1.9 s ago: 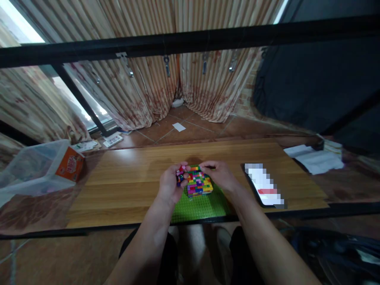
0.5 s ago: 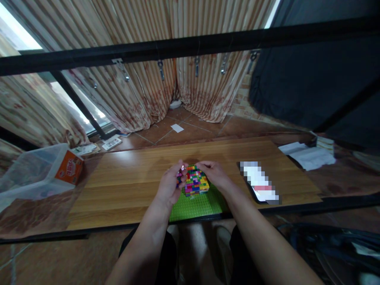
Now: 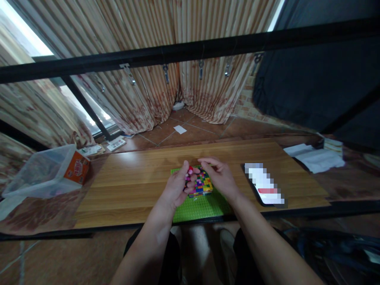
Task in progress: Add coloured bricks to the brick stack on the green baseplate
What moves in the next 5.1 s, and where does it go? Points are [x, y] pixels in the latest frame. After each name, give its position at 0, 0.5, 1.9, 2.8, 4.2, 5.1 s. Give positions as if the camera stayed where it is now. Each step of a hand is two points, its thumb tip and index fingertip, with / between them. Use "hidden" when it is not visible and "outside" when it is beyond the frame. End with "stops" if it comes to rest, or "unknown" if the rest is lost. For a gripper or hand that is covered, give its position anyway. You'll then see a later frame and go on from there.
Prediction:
small red brick: [191, 169] [195, 171] [207, 166] [203, 167] stops
small pale pink brick: hidden hidden hidden hidden [192, 169] [206, 163]
left hand: [189, 160]/[198, 173] [197, 164]/[198, 178] [190, 168]/[191, 170] [189, 167]/[190, 171] [192, 166]/[195, 172] [188, 166]/[196, 170]
right hand: [202, 163]/[197, 161] [198, 171]/[195, 171] [209, 166]/[207, 165] [205, 168]/[203, 167] [214, 160]/[212, 159] [206, 166]/[204, 164]

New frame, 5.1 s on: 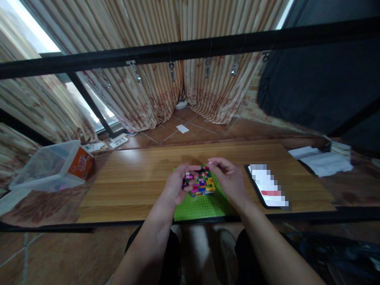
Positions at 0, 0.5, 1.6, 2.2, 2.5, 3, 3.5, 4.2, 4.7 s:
handful of small coloured bricks: [186, 180] [180, 177] [181, 176] [179, 175] stops
small pale pink brick: [210, 163] [217, 161] [215, 161] [214, 163] [214, 163] [213, 164] [210, 167] [208, 172] [207, 170]
left hand: [191, 165]/[200, 169] [185, 169]/[187, 164] [187, 164]/[189, 163] [183, 164]/[183, 165] [182, 163]/[184, 163] [178, 163]/[179, 161] [181, 164]/[180, 162] stops
right hand: [210, 166]/[207, 164] [215, 163]/[215, 159] [212, 164]/[212, 159] [213, 164]/[211, 162] [213, 164]/[211, 162] [212, 164]/[212, 164] [209, 168]/[209, 169] [208, 169]/[210, 173] [208, 168]/[210, 172]

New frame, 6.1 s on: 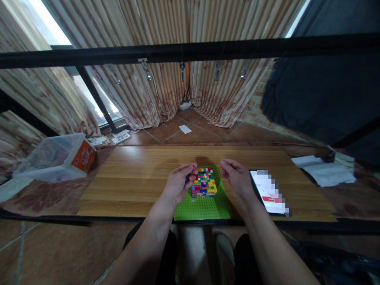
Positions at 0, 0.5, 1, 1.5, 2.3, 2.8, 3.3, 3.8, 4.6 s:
small bright pink brick: [195, 171] [200, 169] [201, 171] [202, 170] [210, 170] stops
left hand: [196, 167]/[196, 167] [201, 166]/[199, 173] [203, 165]/[200, 178] [205, 167]/[201, 179] [190, 169]/[192, 165] [190, 166]/[192, 166] [190, 166]/[193, 166] stops
right hand: [220, 161]/[221, 163] [204, 173]/[202, 168] [202, 173]/[199, 171] [203, 173]/[200, 171] [212, 170]/[209, 172] [211, 170]/[209, 171] [209, 171]/[212, 164] [207, 172]/[208, 167] [207, 164]/[206, 167]

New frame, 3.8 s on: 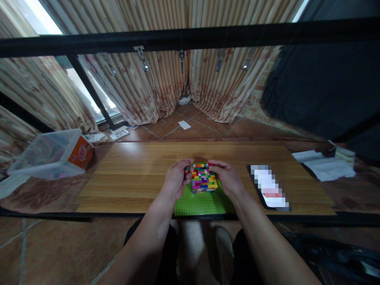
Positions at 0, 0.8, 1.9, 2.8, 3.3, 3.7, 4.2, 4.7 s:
small pink brick: hidden [192, 162] [193, 162] [194, 163] [195, 164] [196, 165] [199, 167] [206, 165]
left hand: [190, 162]/[193, 162] [193, 162]/[194, 163] [192, 162]/[195, 163] [195, 161]/[196, 165] [195, 161]/[197, 166] [196, 158]/[199, 167] [202, 161]/[196, 175] [194, 157]/[199, 165]
right hand: [208, 167]/[208, 162] [207, 159]/[206, 162] [209, 158]/[205, 166] [203, 161]/[202, 167] [203, 162]/[202, 167] [208, 162]/[203, 159] [198, 171]/[196, 167] [207, 166]/[204, 164]

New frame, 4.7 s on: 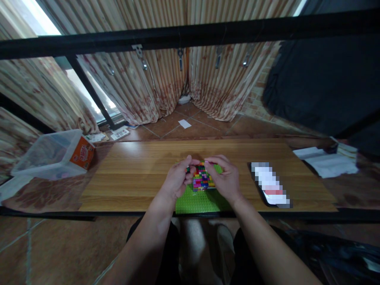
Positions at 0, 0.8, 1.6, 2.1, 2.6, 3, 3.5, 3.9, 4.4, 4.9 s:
small orange brick: hidden hidden hidden hidden [193, 162] [193, 162] [198, 164] [204, 161] stops
left hand: [194, 156]/[199, 163] [184, 164]/[186, 159] [186, 164]/[187, 159] [186, 166]/[188, 159] [191, 162]/[192, 158] [190, 153]/[195, 163] [202, 159]/[199, 174] [204, 165]/[201, 171] [204, 165]/[200, 170] [199, 162]/[197, 167]
right hand: [207, 164]/[204, 162] [209, 166]/[207, 166] [206, 165]/[207, 161] [209, 163]/[209, 159] [212, 159]/[211, 158] [209, 161]/[206, 160] [199, 170]/[194, 165] [205, 165]/[203, 164] [205, 166]/[201, 164] [207, 163]/[203, 161]

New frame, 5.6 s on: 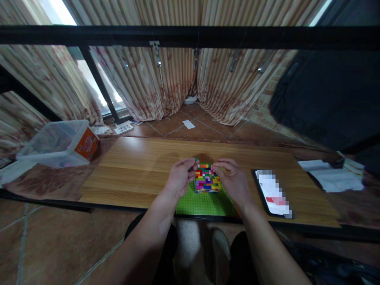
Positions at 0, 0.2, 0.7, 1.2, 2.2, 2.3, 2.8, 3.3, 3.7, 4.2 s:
right hand: [215, 166]/[212, 167] [211, 168]/[209, 168] [211, 167]/[208, 165] [212, 163]/[210, 161] [209, 164]/[206, 163] [209, 164]/[206, 163] [209, 164]/[206, 163] [212, 161]/[206, 162] [212, 162]/[208, 160] [207, 168]/[201, 163]

